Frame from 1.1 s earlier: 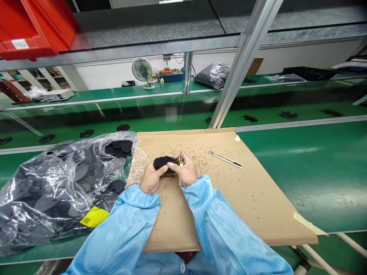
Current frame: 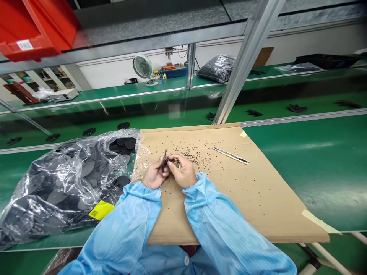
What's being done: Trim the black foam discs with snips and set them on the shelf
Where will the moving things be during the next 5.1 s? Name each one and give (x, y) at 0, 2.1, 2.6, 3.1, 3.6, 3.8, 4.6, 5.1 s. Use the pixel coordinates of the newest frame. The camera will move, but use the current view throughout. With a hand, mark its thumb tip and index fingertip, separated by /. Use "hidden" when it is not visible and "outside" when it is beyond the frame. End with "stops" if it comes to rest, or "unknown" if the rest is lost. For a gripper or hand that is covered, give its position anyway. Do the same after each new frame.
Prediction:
small metal snips: (176, 163) (186, 158) (179, 160) (171, 165) (171, 165) (170, 166) (182, 159) (170, 171)
curved black foam piece: (164, 161) (154, 125) stops
black foam disc: (165, 159) (154, 125) stops
curved black foam piece: hidden (168, 138) (156, 163) (155, 163) (156, 163) (156, 163) (160, 162) (160, 161)
left hand: (164, 157)/(166, 158) (166, 136)/(164, 135) (157, 156)/(155, 155) (157, 156)/(156, 153) (158, 156)/(156, 153) (158, 156)/(156, 154) (165, 161)/(161, 155) (161, 158)/(159, 155)
right hand: (171, 162)/(169, 159) (181, 154)/(184, 150) (173, 162)/(173, 151) (169, 166)/(166, 161) (171, 167)/(167, 165) (171, 168)/(167, 167) (176, 159)/(174, 154) (165, 171)/(162, 170)

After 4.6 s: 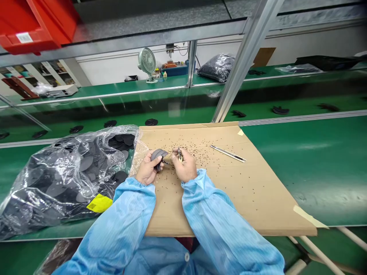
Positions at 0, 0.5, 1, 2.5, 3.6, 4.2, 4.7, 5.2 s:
small metal snips: (179, 155) (168, 167) (169, 162) (186, 154) hidden hidden (136, 147) (154, 150)
curved black foam piece: (158, 158) (158, 157) (153, 160) (160, 155) (149, 153) (145, 155) (140, 156) (134, 158)
black foam disc: hidden hidden hidden hidden hidden hidden (85, 158) (113, 159)
left hand: (162, 157)/(159, 151) (158, 154)/(157, 151) (155, 153)/(156, 152) (159, 153)/(156, 150) (165, 151)/(165, 154) unknown
right hand: (174, 155)/(172, 150) (163, 166)/(159, 166) (168, 163)/(163, 159) (177, 151)/(177, 148) (110, 179)/(111, 177) (114, 178)/(116, 179) (124, 155)/(121, 147) unknown

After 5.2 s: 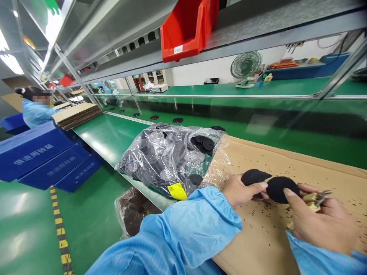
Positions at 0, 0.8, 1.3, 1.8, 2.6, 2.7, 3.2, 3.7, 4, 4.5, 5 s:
small metal snips: (261, 176) (295, 199) (301, 203) (284, 202) (298, 202) (319, 206) (320, 217) (317, 215) (353, 222) (312, 205) (307, 205)
curved black foam piece: (255, 180) (246, 181) (237, 178) (234, 179) (230, 172) (235, 151) (315, 146) (252, 137) stops
black foam disc: (240, 169) (259, 187) (249, 186) (237, 178) (230, 172) (235, 151) (315, 146) (252, 137) stops
curved black foam piece: hidden hidden hidden hidden hidden hidden hidden outside (356, 152) (273, 189) (253, 178)
left hand: (275, 186)/(268, 181) (273, 191)/(266, 181) (271, 193)/(263, 184) (258, 179)/(259, 183) (267, 182)/(260, 173) (270, 159)/(264, 148) outside/(360, 152) outside (350, 159)/(329, 159) (257, 178)/(249, 176) (253, 177)/(249, 176)

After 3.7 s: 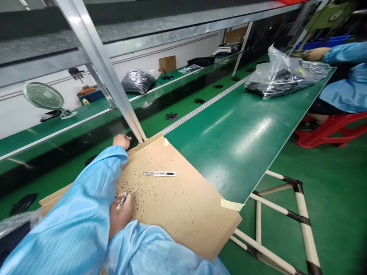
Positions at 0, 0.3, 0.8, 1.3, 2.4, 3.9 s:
small metal snips: (122, 201) (119, 199) (90, 223) (95, 221) (68, 243) (74, 255)
curved black foam piece: (130, 139) (94, 158) (66, 241) (55, 244) (42, 255) (46, 263)
left hand: (132, 138)/(129, 140) (92, 166)/(94, 168) (40, 254)/(48, 247) (48, 248)/(58, 240) (41, 253)/(45, 248) (36, 250)/(50, 241)
right hand: (116, 202)/(117, 199) (112, 196)/(114, 193) (76, 235)/(78, 226) (79, 223)/(85, 209) (68, 253)/(63, 237) (72, 265)/(59, 254)

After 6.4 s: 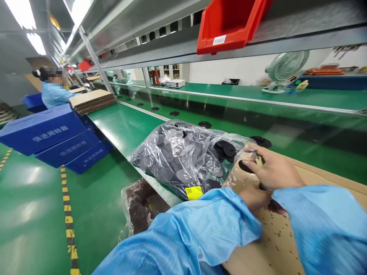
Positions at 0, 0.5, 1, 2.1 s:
small metal snips: (259, 160) (349, 228) (313, 217) (340, 228)
curved black foam piece: hidden (288, 202) (275, 186) (288, 200)
black foam disc: (247, 166) (297, 218) (274, 187) (297, 207)
left hand: (284, 182)/(286, 186) (301, 205)/(304, 205) (298, 206)/(283, 184) (307, 213)/(292, 195)
right hand: (245, 160)/(246, 151) (313, 216)/(320, 207) (307, 219)/(305, 205) (320, 216)/(322, 209)

